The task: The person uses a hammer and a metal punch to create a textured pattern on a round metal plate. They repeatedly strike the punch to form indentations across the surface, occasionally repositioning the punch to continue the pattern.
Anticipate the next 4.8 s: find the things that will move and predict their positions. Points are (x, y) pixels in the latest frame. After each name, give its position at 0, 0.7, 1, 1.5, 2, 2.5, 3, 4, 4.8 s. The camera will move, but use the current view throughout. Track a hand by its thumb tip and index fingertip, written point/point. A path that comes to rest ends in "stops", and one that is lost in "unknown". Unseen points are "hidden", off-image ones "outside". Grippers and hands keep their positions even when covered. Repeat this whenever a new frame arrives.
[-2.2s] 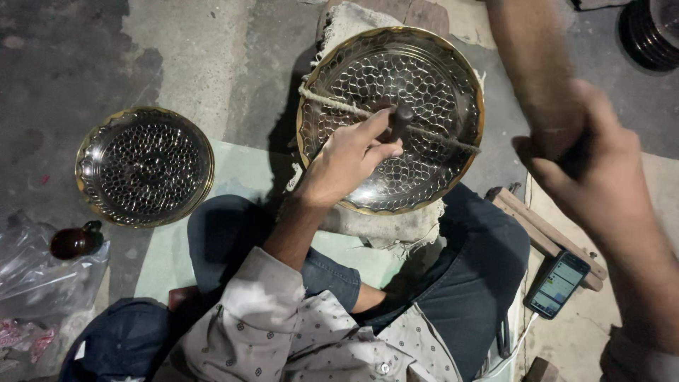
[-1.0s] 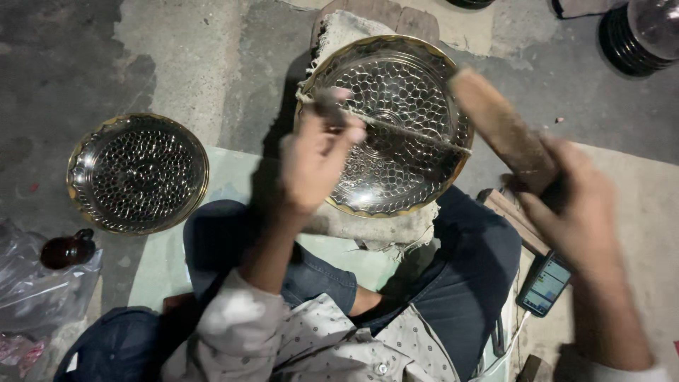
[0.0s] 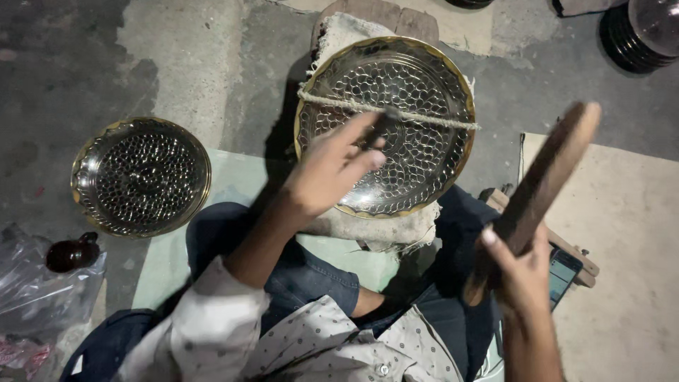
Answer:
wooden mallet stick: (530, 204) (519, 245) (515, 232) (545, 170) (525, 179) (515, 184) (524, 202) (541, 137) (505, 173)
metal punch: (379, 127) (418, 135) (428, 140) (432, 140) (430, 141) (430, 140) (419, 133) (413, 144) (393, 151)
left hand: (380, 155)/(387, 110) (409, 162)/(423, 132) (410, 163)/(432, 132) (410, 163)/(434, 132) (408, 164)/(432, 133) (408, 164)/(433, 134) (408, 162)/(423, 127) (403, 169)/(412, 136) (394, 174)/(398, 148)
right hand: (485, 234)/(505, 218) (470, 280)/(500, 252) (480, 255)/(516, 230) (505, 222)/(535, 182) (499, 217)/(526, 175) (507, 225)/(533, 178) (523, 237)/(547, 197) (516, 203)/(536, 153) (509, 216)/(523, 170)

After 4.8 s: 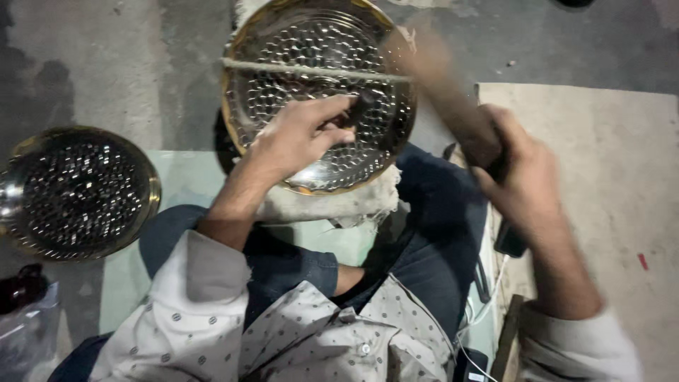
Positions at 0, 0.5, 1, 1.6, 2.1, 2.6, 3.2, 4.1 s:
wooden mallet stick: (462, 117) (473, 111) (485, 178) (461, 189) (472, 183) (449, 200) (458, 201) (473, 212)
metal punch: (346, 112) (356, 106) (369, 94) (382, 123) (384, 121) (382, 124) (382, 123) (388, 124)
left hand: (351, 137)/(351, 109) (353, 132)/(356, 99) (360, 128)/(374, 87) (359, 137)/(386, 110) stops
right hand: (471, 161)/(478, 110) (494, 150)/(495, 95) (446, 229)/(475, 183) (427, 229)/(468, 191) (427, 218)/(480, 183) (425, 236)/(463, 194) (422, 228)/(473, 189) (447, 232)/(479, 185)

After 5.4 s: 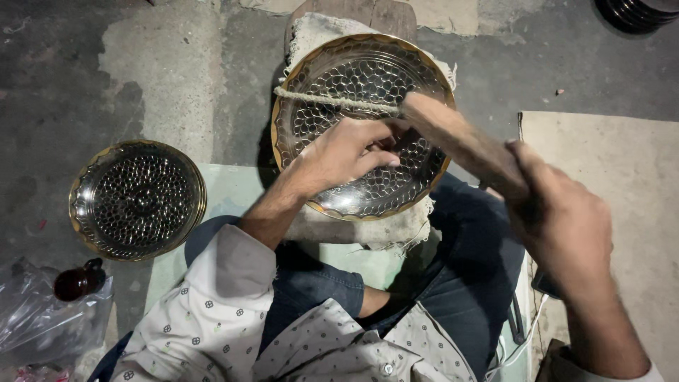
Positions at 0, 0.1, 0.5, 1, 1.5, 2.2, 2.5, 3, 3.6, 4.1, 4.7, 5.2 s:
wooden mallet stick: (493, 164) (516, 149) (536, 150) (505, 170) (510, 174) (520, 143) (489, 159) (516, 142) (515, 156) (496, 175) (571, 179) (492, 183)
metal punch: (401, 138) (405, 136) (406, 135) (403, 134) (399, 126) (400, 139) (400, 137) (400, 138) (399, 140) (394, 143) (392, 153) (392, 155)
left hand: (398, 160)/(407, 127) (396, 160)/(407, 125) (394, 159)/(408, 124) (394, 158)/(407, 124) (394, 154)/(406, 117) (391, 162)/(402, 129) (392, 161)/(403, 128) (392, 161)/(403, 125) (390, 162)/(403, 126) (386, 164)/(400, 130) (381, 176)/(396, 140) (380, 174)/(395, 141)
right hand: (513, 201)/(519, 147) (506, 204)/(533, 136) (497, 202)/(530, 154) (512, 212)/(529, 155) (525, 220)/(538, 161) (505, 198)/(530, 146) (501, 200)/(516, 141) (491, 196)/(523, 136) (496, 204)/(525, 147) (523, 219)/(527, 170) (501, 194)/(552, 159) (489, 218)/(507, 166)

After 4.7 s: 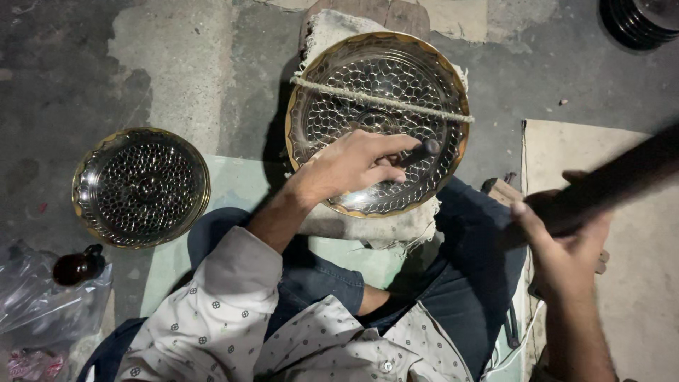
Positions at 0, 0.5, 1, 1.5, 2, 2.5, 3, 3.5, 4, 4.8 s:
wooden mallet stick: (599, 191) (513, 191) (498, 199) (519, 196) (506, 202) (570, 259) (470, 238) (472, 247) (499, 248) (488, 247)
metal punch: (415, 155) (415, 157) (415, 157) (415, 158) (412, 153) (413, 180) (411, 179) (410, 180) (407, 182) (400, 170)
left hand: (403, 178)/(420, 142) (401, 176)/(418, 143) (399, 179)/(418, 146) (397, 179)/(416, 148) (400, 174)/(417, 141) (389, 193)/(419, 171) (388, 192)/(415, 168) (386, 194)/(414, 171) (381, 194)/(413, 176) (385, 191)/(406, 158)
right hand: (525, 203)/(579, 169) (508, 226)/(531, 174) (507, 234)/(520, 186) (505, 236)/(534, 187) (522, 247)/(533, 200) (484, 271)/(538, 254) (458, 283)/(492, 239) (450, 282)/(485, 236) (452, 275)/(495, 246) (469, 284)/(508, 240)

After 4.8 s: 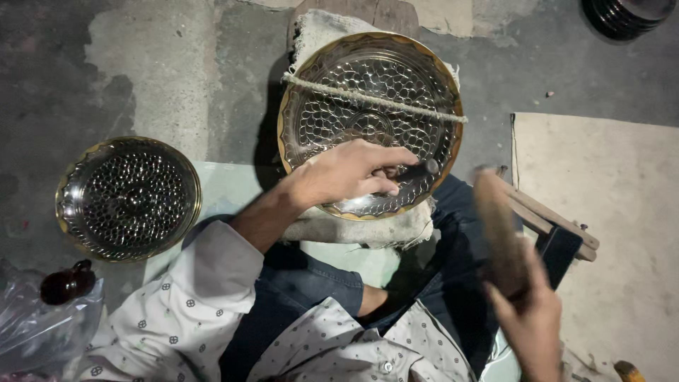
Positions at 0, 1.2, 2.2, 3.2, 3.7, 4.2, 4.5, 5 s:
wooden mallet stick: (503, 246) (478, 198) (543, 211) (517, 163) (488, 170) (520, 159) (487, 184) (483, 215)
metal punch: (414, 172) (413, 166) (409, 167) (405, 150) (404, 150) (405, 151) (401, 153) (410, 165)
left hand: (399, 194)/(420, 159) (399, 184)/(412, 156) (391, 191)/(413, 158) (397, 176)/(404, 141) (395, 174)/(404, 139) (394, 174)/(402, 140) (392, 175)/(401, 142) (394, 180)/(415, 149)
right hand: (485, 284)/(524, 238) (486, 245)/(507, 186) (494, 250)/(537, 216) (495, 216)/(525, 156) (495, 215)/(509, 156) (494, 210)/(529, 154) (500, 232)/(509, 170) (489, 266)/(512, 211)

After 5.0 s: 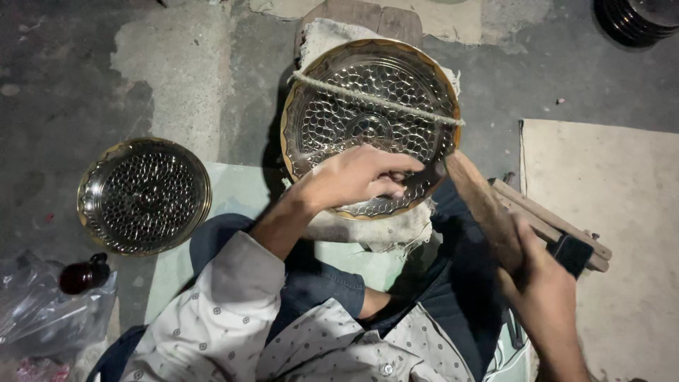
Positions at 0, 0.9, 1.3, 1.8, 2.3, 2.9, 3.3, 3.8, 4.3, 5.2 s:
wooden mallet stick: (494, 225) (386, 316) (386, 316) (386, 316) (386, 316) (384, 295) (491, 286) (494, 210) (456, 161) (452, 143)
metal punch: (421, 174) (257, 235) (269, 228) (283, 154) (260, 115) (266, 169) (290, 154) (344, 161) stops
pale rope: (378, 102) (378, 102) (378, 102) (378, 102) (371, 120) stops
left hand: (406, 189)/(427, 159) (277, 249)/(269, 228) (283, 233)/(280, 214) (294, 151)/(290, 110) (276, 79)/(284, 86) (277, 182)/(277, 167) (307, 180)/(309, 160) (351, 180)/(340, 165) (354, 180)/(343, 158) (352, 176)/(341, 158)
right hand: (499, 276)/(523, 222) (387, 364)/(394, 290) (372, 363)/(376, 296) (446, 154)/(453, 124) (451, 178)/(462, 152) (398, 321)/(396, 287) (521, 312)/(510, 289) (471, 255)/(486, 233) (467, 197)/(483, 155) (467, 155)/(452, 108)

